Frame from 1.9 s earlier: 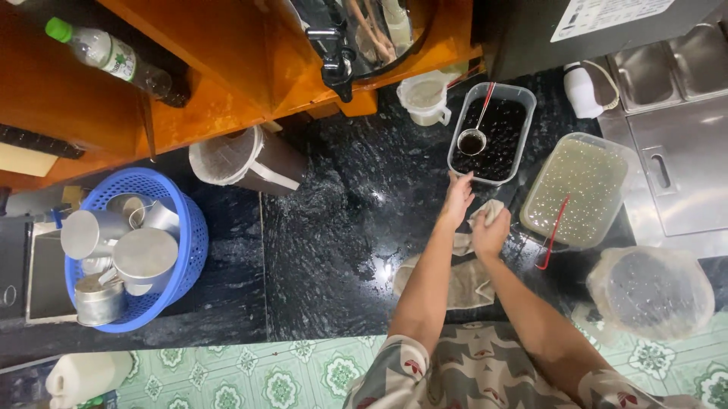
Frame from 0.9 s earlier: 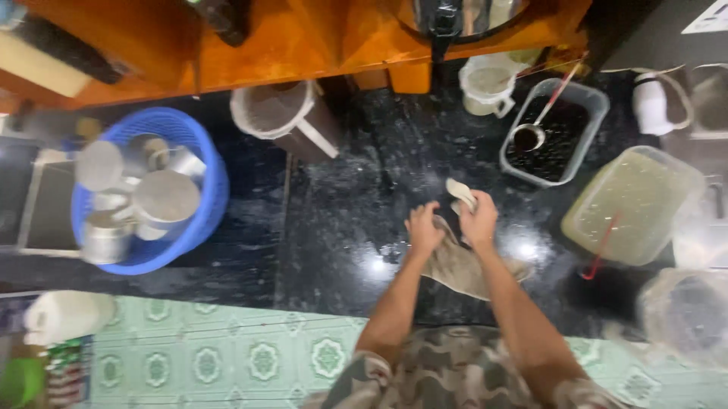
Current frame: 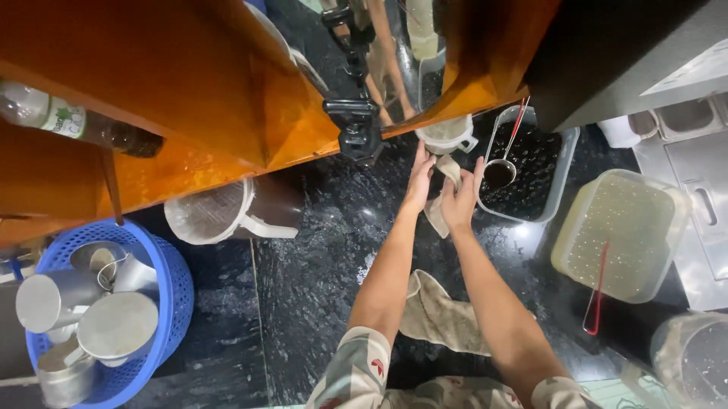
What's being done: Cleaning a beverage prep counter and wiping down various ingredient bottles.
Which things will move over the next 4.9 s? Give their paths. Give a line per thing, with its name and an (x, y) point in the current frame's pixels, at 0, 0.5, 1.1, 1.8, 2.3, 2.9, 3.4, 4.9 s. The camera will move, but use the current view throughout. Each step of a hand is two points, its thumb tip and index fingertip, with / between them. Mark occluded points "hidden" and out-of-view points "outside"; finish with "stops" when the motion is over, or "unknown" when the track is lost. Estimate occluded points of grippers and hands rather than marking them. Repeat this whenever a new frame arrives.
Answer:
green pump bottle: hidden hidden hidden hidden (412, 217) (401, 266) (401, 266) (395, 271)
large beige cloth: (441, 316) (441, 316) (441, 316) (441, 316) (441, 316) (443, 315) (430, 289) (438, 244)
small off-white rag: (444, 193) (460, 183) (432, 187) (439, 187) (429, 250) (452, 289) (454, 306) (445, 306)
small plastic pitcher with strainer cloth: (446, 133) (467, 123) (463, 149) stops
left hand: (432, 157)/(421, 137) (447, 143)/(441, 129) (421, 147)/(419, 150) (422, 160)/(411, 148) (423, 253)/(397, 234) (428, 313)/(418, 306) (415, 304)/(398, 295) (407, 271)/(368, 257)
right hand: (450, 179)/(457, 169) (470, 167)/(479, 159) (429, 162)/(433, 158) (430, 173)/(429, 159) (430, 262)/(432, 252) (443, 287)/(451, 280) (444, 292)/(457, 280) (432, 240)/(436, 227)

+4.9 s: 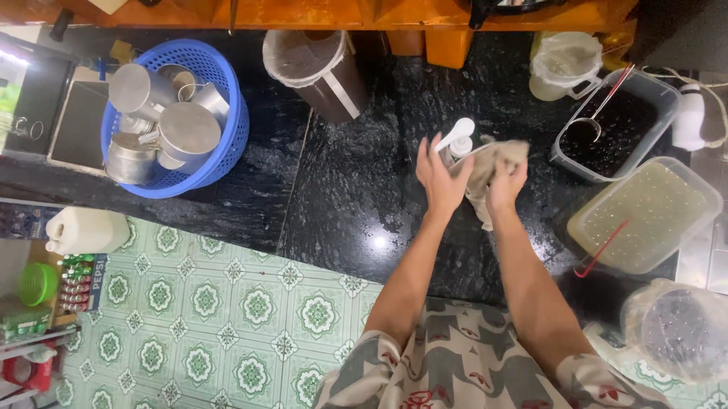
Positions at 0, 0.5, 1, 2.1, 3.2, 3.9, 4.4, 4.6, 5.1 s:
green pump bottle: (457, 157) (458, 155) (454, 158) (425, 172) (448, 195) (479, 199) (509, 209) (511, 214) (484, 204)
large beige cloth: (494, 168) (478, 151) (486, 169) (448, 158) (472, 183) (504, 190) (538, 203) (539, 217) (506, 221)
left hand: (469, 160)/(437, 135) (472, 159)/(461, 137) (473, 157)/(448, 138) (429, 160)/(425, 145) (456, 182)/(438, 162) (490, 188)/(471, 169) (520, 204)/(507, 183) (521, 211)/(509, 186) (491, 195)/(467, 171)
right hand: (493, 157)/(502, 147) (466, 128)/(457, 118) (486, 159)/(490, 149) (443, 138)/(441, 133) (462, 154)/(451, 160) (500, 163)/(491, 160) (534, 180)/(529, 175) (540, 188)/(532, 182) (518, 197)/(508, 188)

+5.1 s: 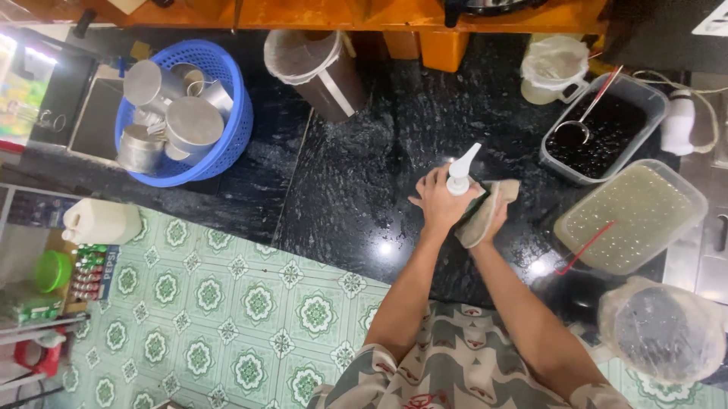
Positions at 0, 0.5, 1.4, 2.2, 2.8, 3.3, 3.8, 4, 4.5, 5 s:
green pump bottle: (468, 197) (467, 199) (450, 192) (454, 195) (449, 187) (463, 170) (472, 121) (483, 106) (485, 97) (492, 49)
large beige cloth: (487, 212) (494, 195) (491, 215) (494, 209) (497, 205) (480, 205) (478, 188) (470, 206) (486, 207) (486, 207)
left hand: (474, 189)/(451, 165) (478, 198)/(469, 178) (436, 179)/(429, 158) (447, 169)/(438, 152) (448, 165)/(435, 148) (470, 156)/(459, 153) (478, 119)/(466, 106) (485, 113)/(477, 111) (498, 124)/(479, 92) (487, 102)/(467, 78)
right hand: (504, 192)/(494, 184) (471, 218)/(458, 175) (504, 179)/(473, 178) (492, 187)/(494, 187) (491, 189)/(504, 186) (454, 203)/(487, 193) (466, 181)/(498, 170) (464, 202)/(484, 183) (473, 167)/(506, 147) (488, 114)/(510, 109)

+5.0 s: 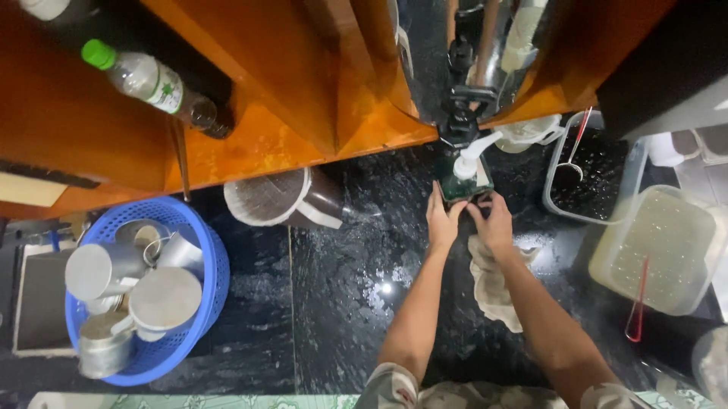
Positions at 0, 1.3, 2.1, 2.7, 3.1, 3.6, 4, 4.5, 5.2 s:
green pump bottle: (465, 178) hidden hidden hidden hidden (456, 221) stops
orange pump bottle: hidden hidden hidden (423, 240) (416, 365) (433, 367) (436, 395) (434, 396) (444, 386)
large beige cloth: (496, 282) (496, 282) (496, 282) (496, 282) (474, 310) (478, 336) (475, 325) (457, 324) (478, 332)
left hand: (463, 201)/(433, 180) (456, 158)/(452, 149) (415, 175)/(406, 165) (425, 278)/(416, 262) (440, 310)/(407, 288) (446, 317)/(423, 283) (450, 337)/(423, 296) (436, 351)/(420, 293) (418, 318)/(409, 307)
right hand: (465, 208)/(484, 197) (449, 168)/(454, 146) (425, 162)/(425, 158) (460, 259)/(457, 235) (476, 306)/(477, 298) (446, 321)/(460, 321) (454, 283)/(451, 266) (446, 313)/(441, 295) (473, 325)/(474, 317)

